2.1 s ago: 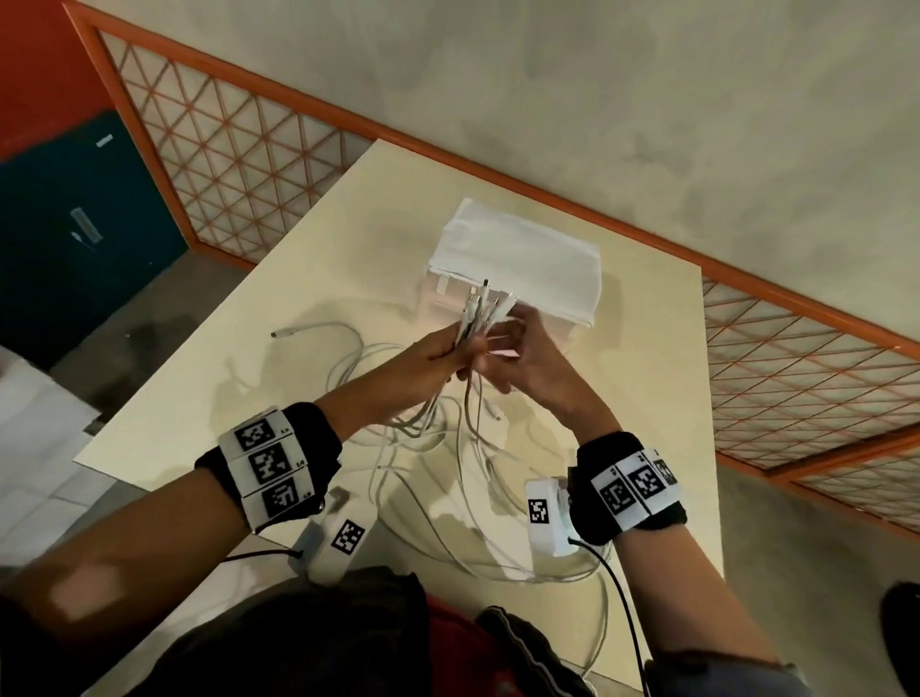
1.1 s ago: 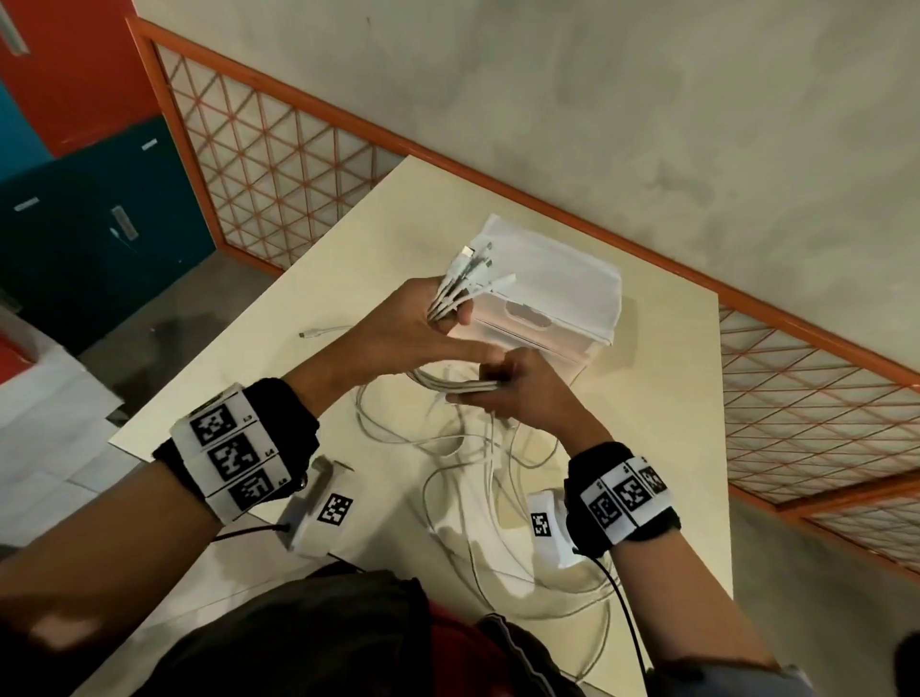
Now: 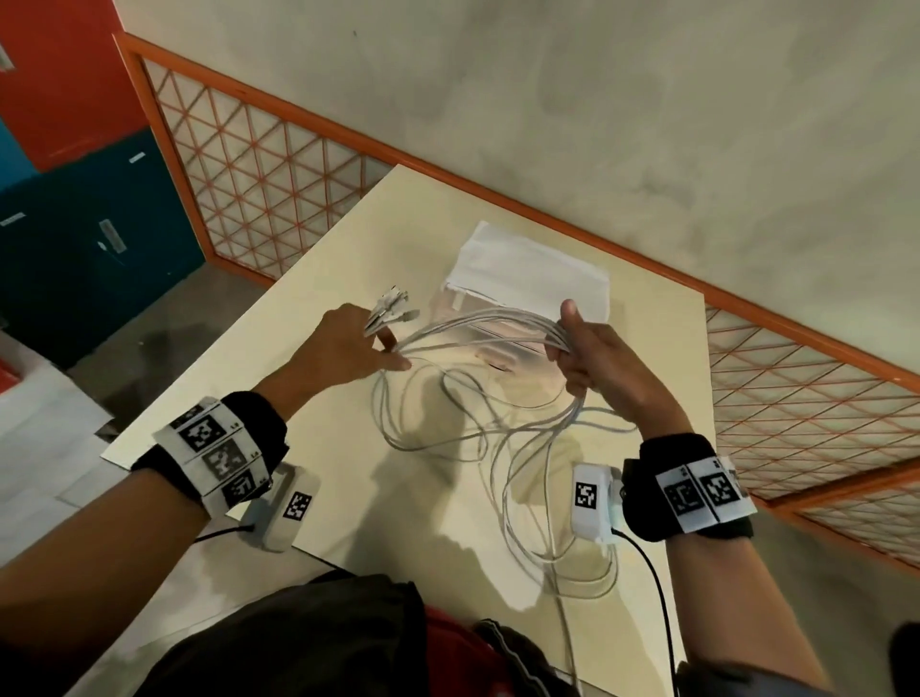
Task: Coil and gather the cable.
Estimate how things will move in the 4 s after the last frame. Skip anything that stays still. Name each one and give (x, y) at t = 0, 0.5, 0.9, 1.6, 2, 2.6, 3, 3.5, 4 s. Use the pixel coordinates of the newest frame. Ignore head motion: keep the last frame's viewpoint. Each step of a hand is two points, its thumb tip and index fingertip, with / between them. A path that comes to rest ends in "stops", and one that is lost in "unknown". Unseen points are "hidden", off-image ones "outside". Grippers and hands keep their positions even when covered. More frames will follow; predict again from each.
bundle of white cables: (496, 323) (479, 376) (501, 336) (504, 324) (510, 330) (512, 324) (512, 339) (486, 358) (508, 404)
left hand: (415, 363)/(392, 351) (465, 375)/(452, 325) (477, 294)/(451, 307) (476, 230)/(449, 250) (485, 229)/(459, 250) (498, 218)/(479, 237) (467, 223)/(442, 246) (422, 378)/(395, 366) (513, 373)/(514, 349)
right hand: (556, 306)/(550, 359) (490, 339)/(508, 380) (510, 380)/(525, 366) (495, 376)/(491, 366) (486, 401)/(480, 411) (490, 425)/(463, 368) (494, 411)/(494, 419) (545, 356)/(580, 384) (506, 369)/(515, 389)

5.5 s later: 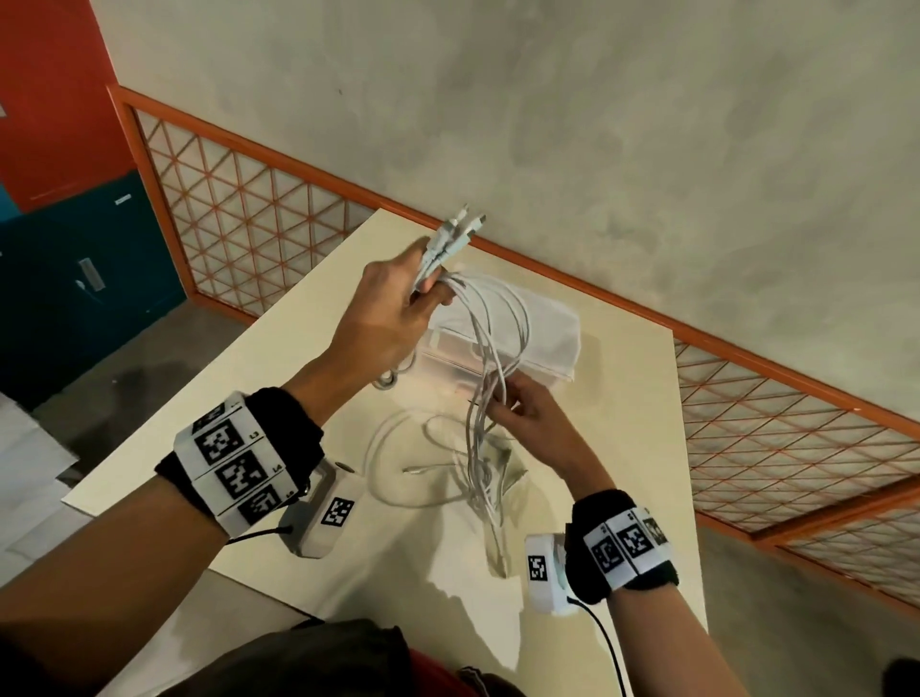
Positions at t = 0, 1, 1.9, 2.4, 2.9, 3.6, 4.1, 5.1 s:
bundle of white cables: (486, 352) (478, 345) (475, 342) (473, 347) (497, 359) (500, 313) (502, 323) (418, 528)
left hand: (448, 277)/(441, 282) (412, 270)/(402, 282) (390, 253)/(379, 265) (398, 268)/(390, 280) (434, 286)/(431, 298) (431, 233)/(418, 243) (432, 282)/(413, 299) (361, 484)/(380, 473)
right hand: (481, 406)/(480, 397) (525, 461)/(543, 469) (543, 482)/(548, 481) (560, 491)/(552, 483) (520, 509)/(564, 457) (479, 450)/(496, 462) (562, 419)/(587, 437) (519, 451)/(511, 426)

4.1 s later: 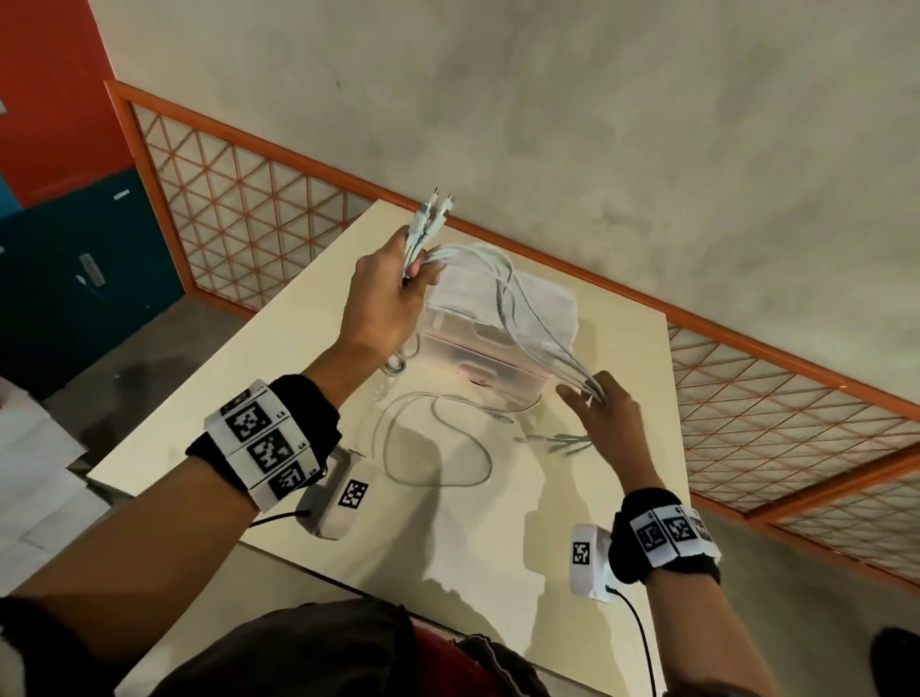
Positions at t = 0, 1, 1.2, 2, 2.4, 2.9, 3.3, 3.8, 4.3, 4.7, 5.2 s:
bundle of white cables: (506, 295) (429, 492) (428, 492) (420, 459) (430, 430) (436, 370) (427, 373) (461, 367) (488, 348) (492, 339) (482, 360)
left hand: (440, 254)/(424, 269) (374, 452)/(391, 442) (380, 443)/(402, 435) (471, 381)/(441, 384) (448, 342)/(447, 365) (450, 270)/(453, 298) (447, 293)/(418, 304) (452, 392)/(435, 344) (446, 340)/(429, 344) (406, 309)/(395, 305) (426, 366)/(416, 353)
right hand: (563, 388)/(586, 404) (521, 425)/(513, 402) (534, 423)/(534, 419) (502, 394)/(505, 409) (435, 417)/(450, 421) (397, 407)/(410, 402) (434, 384)/(446, 378) (451, 373)/(475, 370) (506, 359)/(541, 318) (532, 330)/(550, 323) (467, 386)/(477, 285)

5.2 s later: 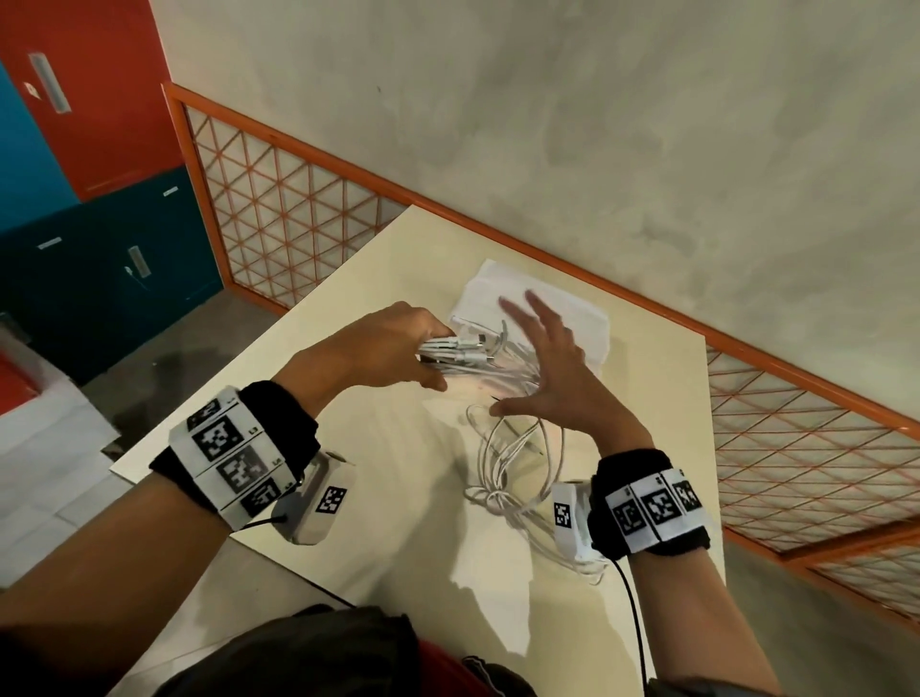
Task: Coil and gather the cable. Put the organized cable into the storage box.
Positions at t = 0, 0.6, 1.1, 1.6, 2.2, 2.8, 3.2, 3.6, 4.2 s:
bundle of white cables: (503, 385) (508, 347) (500, 384) (533, 351) (494, 380) (479, 437) (482, 440) (494, 443) (498, 444)
left hand: (445, 388)/(435, 374) (398, 336)/(389, 320) (479, 381)/(463, 346) (480, 302)/(462, 316) (438, 375)/(420, 369) (458, 360)/(450, 391) (465, 376)/(467, 384) (469, 373)/(475, 378) (476, 379)/(476, 379)
right hand: (487, 410)/(504, 305) (536, 387)/(548, 403) (511, 361)/(514, 408) (514, 435)/(547, 455) (560, 494)/(585, 490) (500, 347)/(489, 334) (490, 346)/(485, 348) (495, 346)/(491, 346) (486, 340)/(488, 352)

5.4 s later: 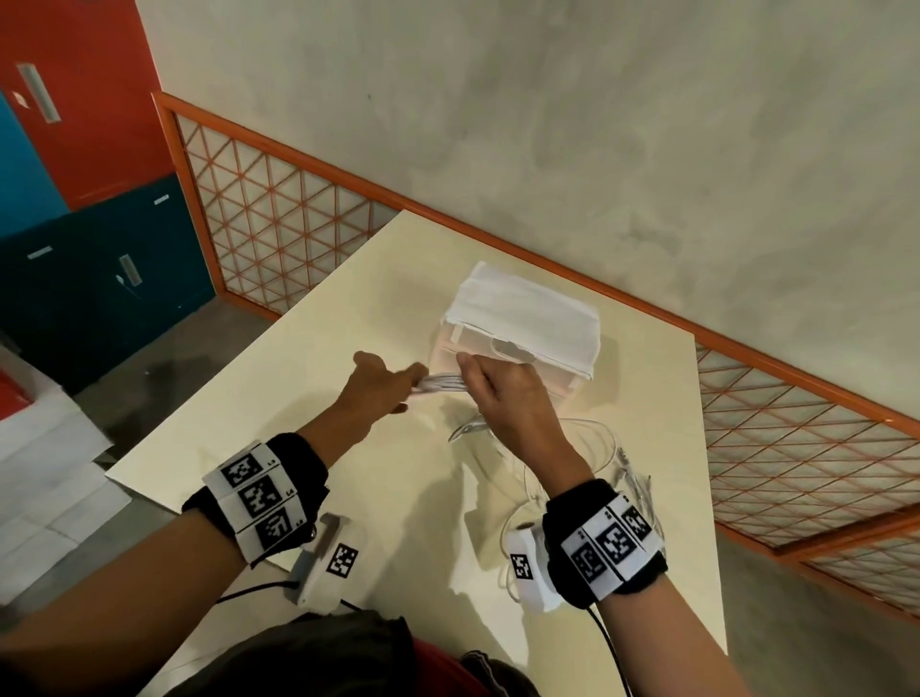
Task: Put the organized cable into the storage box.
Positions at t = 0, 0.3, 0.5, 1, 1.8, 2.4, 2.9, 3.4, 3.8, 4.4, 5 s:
bundle of white cables: (453, 385) (464, 386) (479, 377) (475, 364) (471, 407) (471, 379) (432, 337) (405, 354) (464, 351) (461, 349) (473, 370)
left hand: (429, 369)/(400, 365) (457, 347)/(455, 421) (453, 338)/(427, 382) (474, 361)/(461, 385) (505, 387)/(490, 411) (497, 344)/(490, 378) (439, 299)/(447, 328) (417, 285)/(412, 309) (482, 315)/(473, 352) (491, 317)/(484, 361) (472, 320)/(487, 393)
right hand: (458, 357)/(479, 399) (473, 349)/(501, 389) (496, 344)/(515, 400) (505, 339)/(500, 385) (483, 319)/(497, 361) (507, 329)/(451, 373) (432, 389)/(424, 420) (489, 396)/(486, 433) (487, 338)/(495, 344) (475, 335)/(498, 330) (507, 318)/(524, 359)

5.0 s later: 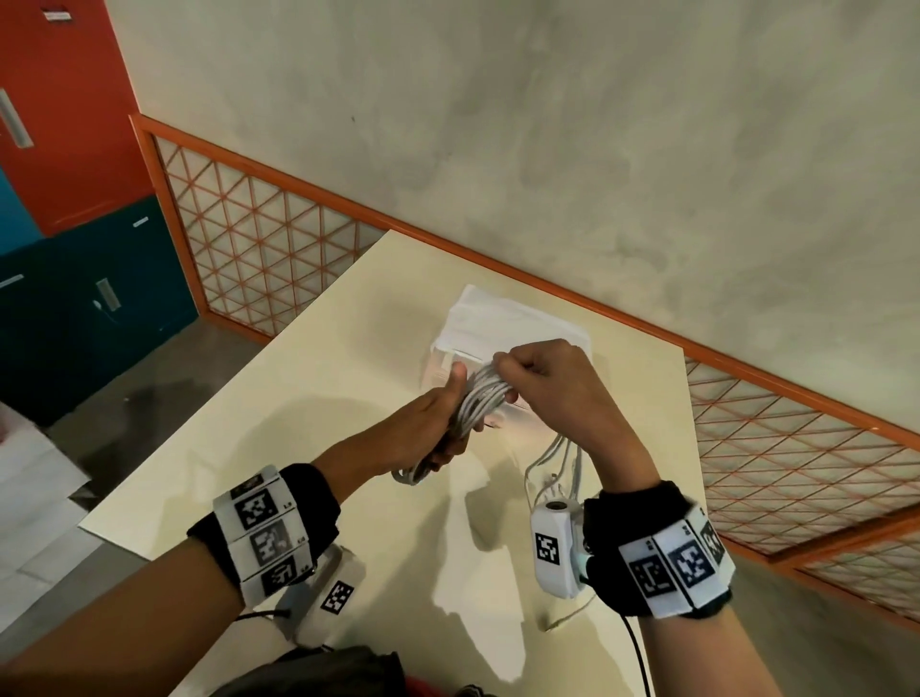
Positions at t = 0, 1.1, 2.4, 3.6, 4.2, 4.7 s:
bundle of white cables: (467, 410) (449, 373) (390, 364) (473, 402) (473, 444) (476, 449)
left hand: (465, 360)/(481, 431) (467, 340)/(473, 379) (397, 317)/(402, 345) (511, 363)/(518, 420) (477, 436)/(468, 462) (466, 366)/(483, 469)
right hand: (500, 354)/(519, 396) (492, 367)/(491, 323) (408, 441)/(392, 390) (482, 433)/(527, 348) (517, 400)/(541, 423) (508, 383)/(531, 411)

